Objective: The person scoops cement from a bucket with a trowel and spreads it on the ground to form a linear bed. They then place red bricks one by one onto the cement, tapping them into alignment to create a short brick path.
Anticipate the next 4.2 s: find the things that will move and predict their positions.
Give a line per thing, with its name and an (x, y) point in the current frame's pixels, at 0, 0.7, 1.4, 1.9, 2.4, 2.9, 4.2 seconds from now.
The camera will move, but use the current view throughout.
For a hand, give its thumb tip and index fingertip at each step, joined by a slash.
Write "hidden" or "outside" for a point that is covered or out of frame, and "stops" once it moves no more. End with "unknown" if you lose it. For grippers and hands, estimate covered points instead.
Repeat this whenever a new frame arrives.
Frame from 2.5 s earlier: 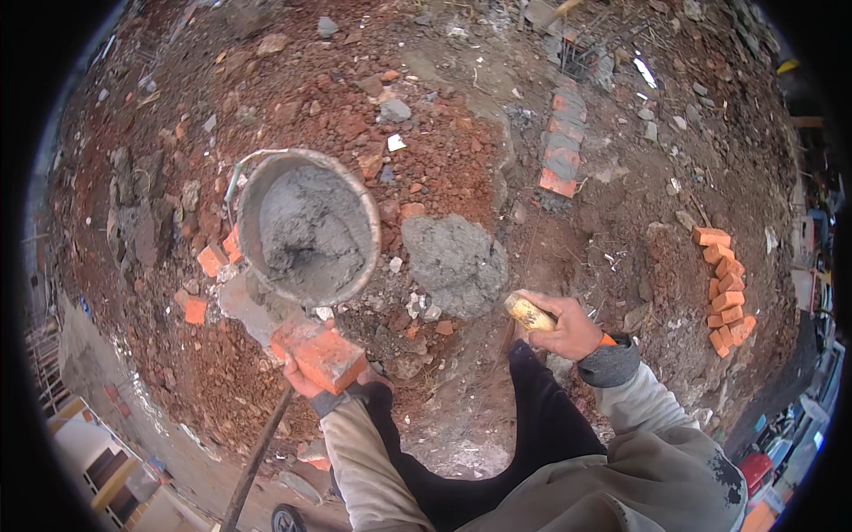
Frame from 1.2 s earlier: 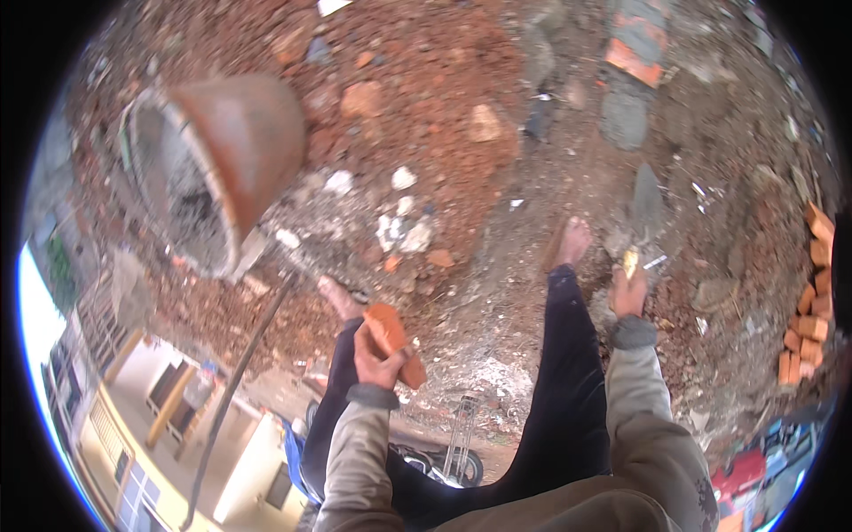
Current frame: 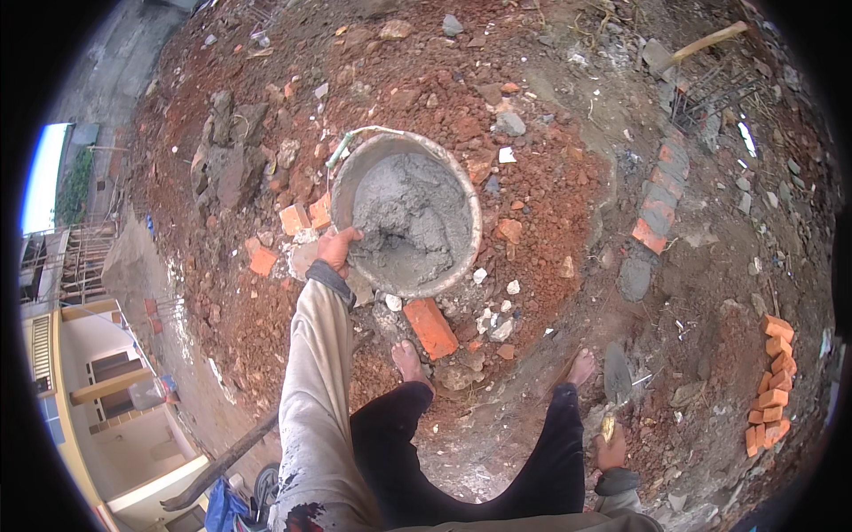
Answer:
cement bucket with green handle grip: (406, 214) (563, 362) (633, 368) (595, 368) (595, 382) (628, 348) (596, 364)
trowel with wooden handle: (615, 391) (625, 356) (626, 419) (648, 331) (622, 386) (607, 394) (638, 304)
left hand: (356, 231)/(357, 222) (472, 333)/(471, 324) (596, 397)/(599, 380) (562, 410)/(557, 398) (566, 414)/(566, 403) (599, 367)/(596, 368) (567, 401)/(569, 388)
right hand: (598, 438)/(608, 423) (633, 422)/(647, 389) (631, 437)/(631, 413) (639, 349)/(649, 335) (634, 422)/(637, 401) (613, 410)/(608, 389) (635, 325)/(642, 326)

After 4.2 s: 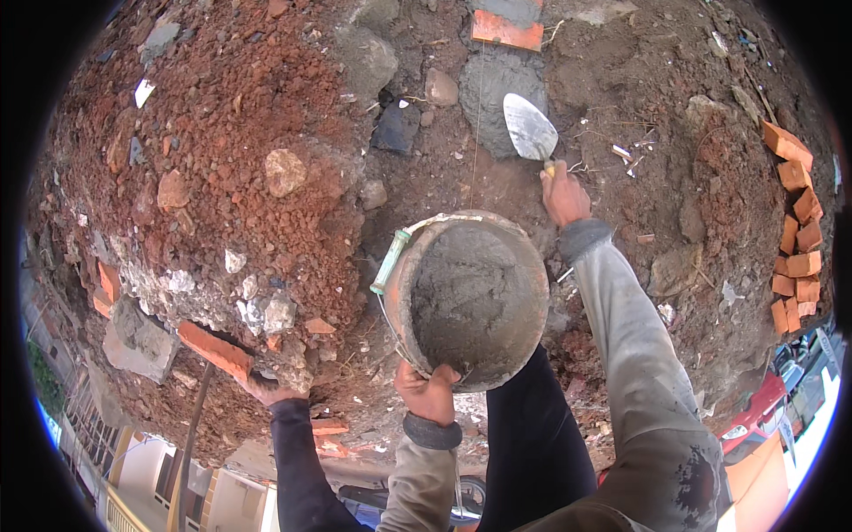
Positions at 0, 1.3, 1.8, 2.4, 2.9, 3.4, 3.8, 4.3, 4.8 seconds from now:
trowel with wooden handle: (537, 138) (524, 179) (503, 111) (512, 99) (515, 112) (525, 119) (528, 116) (523, 170) (523, 205)
left hand: (445, 371)/(441, 350) (447, 370)/(440, 366) (450, 367)/(443, 361) (450, 362)/(438, 360) (447, 360)/(439, 353) (441, 369)/(437, 357) (441, 372)/(436, 364) (438, 371)/(439, 364) (439, 377)/(441, 370)
right hand: (543, 173)/(558, 169) (535, 193)/(546, 194) (515, 129)/(527, 128) (529, 116)/(535, 109) (525, 140)/(542, 137) (516, 145)/(531, 143) (527, 126)/(530, 135) (525, 180)/(525, 192) (524, 223)/(524, 229)

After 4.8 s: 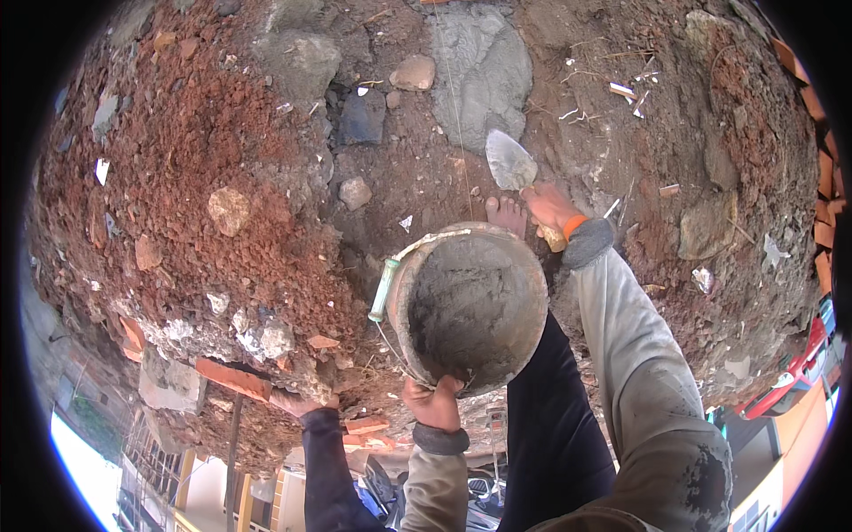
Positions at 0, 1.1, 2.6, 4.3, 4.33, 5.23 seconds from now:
cement bucket with green handle grip: (467, 309) (390, 433) (196, 502) (135, 421) stops
trowel with wooden handle: (516, 172) (516, 330) (178, 447) (184, 402) (191, 413) (117, 378)
left hand: (447, 380)/(448, 373) (386, 461)/(378, 465) (198, 510)/(173, 499) (154, 432)/(127, 414) (157, 433)/(129, 415) (152, 426)/(151, 432)
right hand: (521, 191)/(525, 197) (564, 409)/(573, 378) (250, 486)/(226, 469) (196, 420)/(192, 400) (201, 429)/(197, 410) (151, 411)/(133, 387)

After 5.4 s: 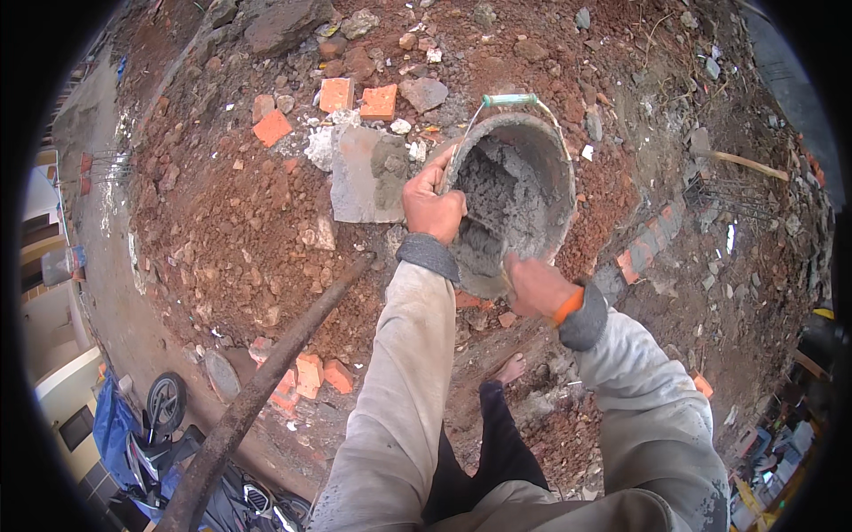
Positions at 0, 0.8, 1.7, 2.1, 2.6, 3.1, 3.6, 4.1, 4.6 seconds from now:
trowel with wooden handle: (507, 258) (517, 214) (486, 265) (505, 218) (520, 219) (536, 253) (496, 266) (516, 233) (540, 218)
left hand: (459, 198)/(454, 196) (474, 189)/(478, 167) (442, 206)/(425, 202) (443, 206)/(436, 195) (465, 195)/(460, 184) (462, 196)/(450, 191) (447, 203)/(434, 194) (446, 201)/(444, 166) (456, 201)/(452, 193)
right hand: (523, 283)/(527, 264) (528, 270)/(537, 254) (484, 281)/(478, 280) (517, 228)/(496, 223) (548, 239)/(565, 238) (534, 265)/(547, 259) (493, 286)/(494, 290) (536, 236)/(508, 240) (561, 245)/(570, 236)

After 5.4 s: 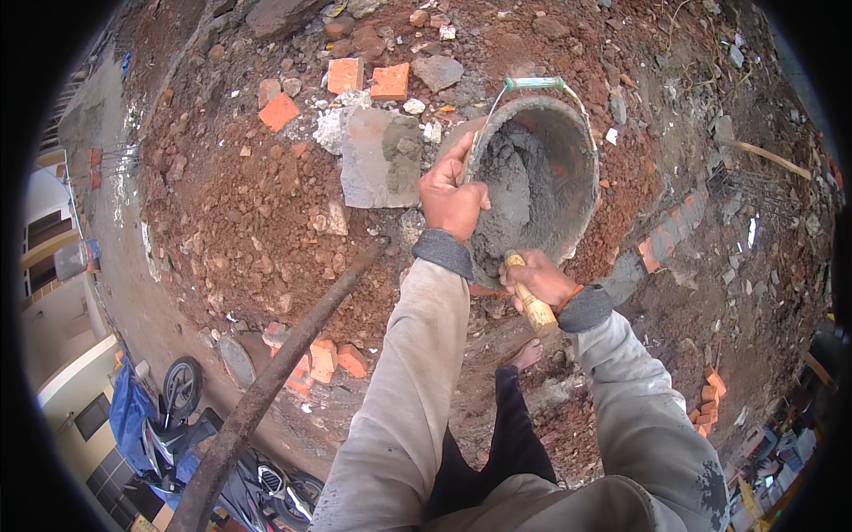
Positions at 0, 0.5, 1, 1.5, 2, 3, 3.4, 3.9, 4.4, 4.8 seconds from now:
cement bucket with green handle grip: (527, 186) (523, 193) (515, 196) (533, 190) (523, 193) (491, 185) (424, 135) (425, 120) (417, 114) (410, 109)
trowel with wooden handle: (513, 259) (559, 239) (569, 226) (540, 226) (518, 267) (593, 369) (565, 340) (566, 332) (569, 328) (558, 346)
left hand: (480, 189)/(469, 186) (479, 190)/(465, 191) (482, 186)/(466, 189) (494, 185)/(485, 181) (481, 191)/(472, 190) (431, 134)/(440, 127) (397, 107)/(386, 102) (414, 110)/(376, 99) unknown
right hand: (504, 277)/(505, 280) (583, 247)/(546, 251) (589, 256)/(602, 249) (566, 258)/(580, 247) (517, 284)/(525, 271) (579, 388)/(583, 384) (554, 345)/(557, 351) (557, 339)/(554, 343) (557, 340)/(557, 344) (544, 355)/(545, 361)

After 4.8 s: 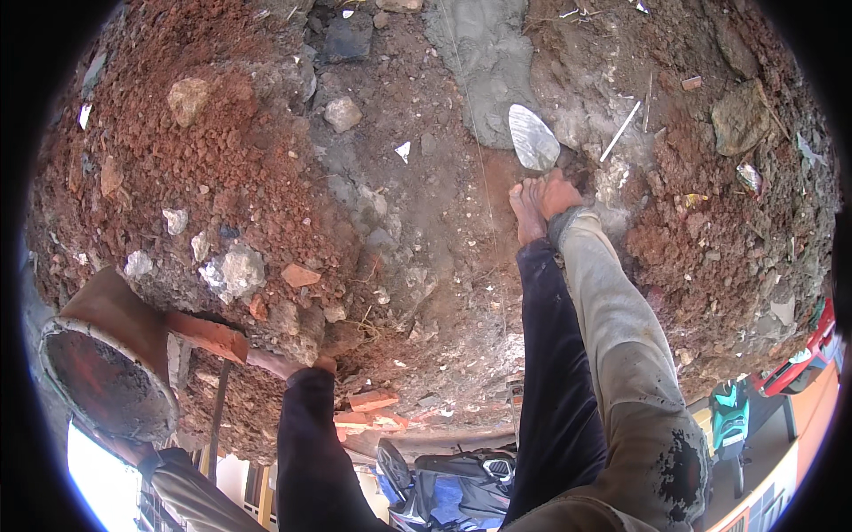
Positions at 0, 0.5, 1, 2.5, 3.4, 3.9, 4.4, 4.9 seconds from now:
cement bucket with green handle grip: (109, 354) (108, 358) (115, 348) (92, 402) (111, 340) (98, 342) (103, 345) (104, 353)
trowel with wooden handle: (537, 148) (529, 164) (537, 192) (161, 388) (536, 240) (524, 164) (512, 168) (527, 168)
right hand: (530, 183)/(547, 183) (526, 191)/(537, 194) (543, 226)/(556, 215) (179, 413)/(175, 395) (525, 259)/(533, 239) (526, 203)/(536, 196) (515, 199)/(528, 193) (535, 205)/(549, 202)

